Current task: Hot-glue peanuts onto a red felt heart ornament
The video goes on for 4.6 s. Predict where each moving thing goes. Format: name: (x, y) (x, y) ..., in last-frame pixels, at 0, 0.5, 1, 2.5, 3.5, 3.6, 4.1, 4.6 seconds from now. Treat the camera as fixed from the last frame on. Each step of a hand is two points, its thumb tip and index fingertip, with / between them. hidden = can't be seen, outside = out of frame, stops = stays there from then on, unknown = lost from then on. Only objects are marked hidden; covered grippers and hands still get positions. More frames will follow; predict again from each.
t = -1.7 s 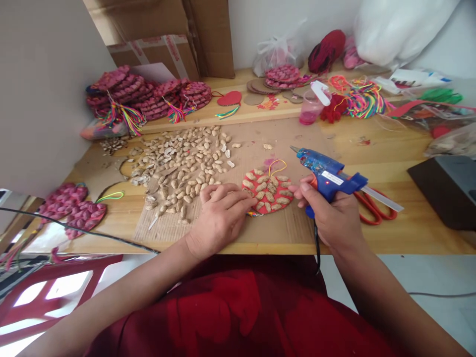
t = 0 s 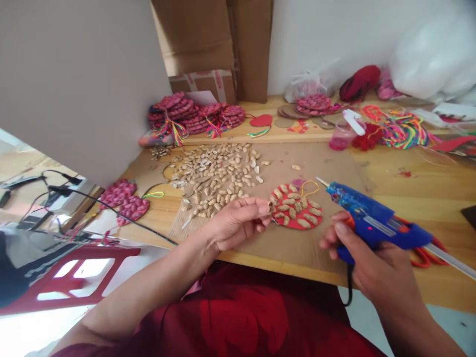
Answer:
blue hot glue gun: (372, 220) (351, 269) (340, 276) (331, 288) (335, 278) stops
peanut shell piece: (271, 207) (254, 222) (257, 244) (248, 231) (249, 236) stops
left hand: (272, 208)/(268, 214) (252, 226)/(252, 230) (254, 250)/(257, 245) (244, 242)/(247, 235) stops
right hand: (334, 224)/(334, 221) (309, 269)/(302, 275) (296, 280)/(282, 272) (301, 290)/(294, 308) (303, 287)/(300, 307) (305, 289)/(301, 310) (305, 292)/(304, 310) (305, 291)/(301, 305)

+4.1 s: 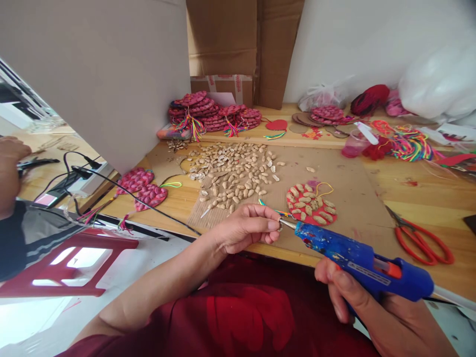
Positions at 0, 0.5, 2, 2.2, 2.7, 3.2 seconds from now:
right hand: (334, 275)/(329, 294) (332, 275)/(325, 291) (332, 274)/(323, 286) stops

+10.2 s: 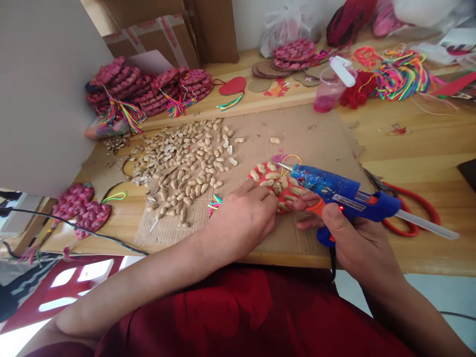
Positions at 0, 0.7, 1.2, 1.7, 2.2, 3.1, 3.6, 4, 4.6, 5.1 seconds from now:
blue hot glue gun: (342, 195) (338, 196) (336, 196) (332, 195) (331, 194) stops
left hand: (275, 210)/(270, 215) (273, 209)/(267, 214) (272, 210)/(267, 214) (271, 210)/(270, 211) (269, 213)/(272, 211) (274, 209)/(272, 212) (275, 210)/(272, 212) (274, 211)/(272, 211) (267, 213)/(270, 205) (274, 211)/(275, 214)
right hand: (321, 202)/(305, 202) (316, 204)/(303, 200) (315, 204)/(302, 200) (312, 202)/(300, 199) stops

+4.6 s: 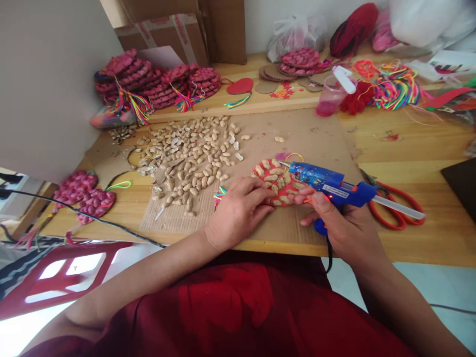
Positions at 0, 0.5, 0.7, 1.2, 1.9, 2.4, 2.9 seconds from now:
left hand: (271, 205)/(274, 197) (277, 203)/(278, 207) (279, 203)/(274, 208) (268, 206)/(271, 200) (279, 206)/(277, 206) (272, 208)/(278, 198) (266, 216)/(283, 204)

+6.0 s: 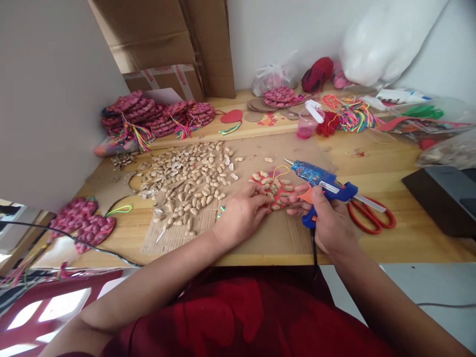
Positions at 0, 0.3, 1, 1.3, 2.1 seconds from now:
blue hot glue gun: (323, 183) (317, 183) (314, 183) stops
left hand: (268, 206)/(272, 202) (272, 204)/(272, 208) (265, 197)/(268, 200) (265, 189)/(263, 196) (227, 192)/(234, 188)
right hand: (313, 185)/(298, 190) (308, 186)/(295, 189) stops

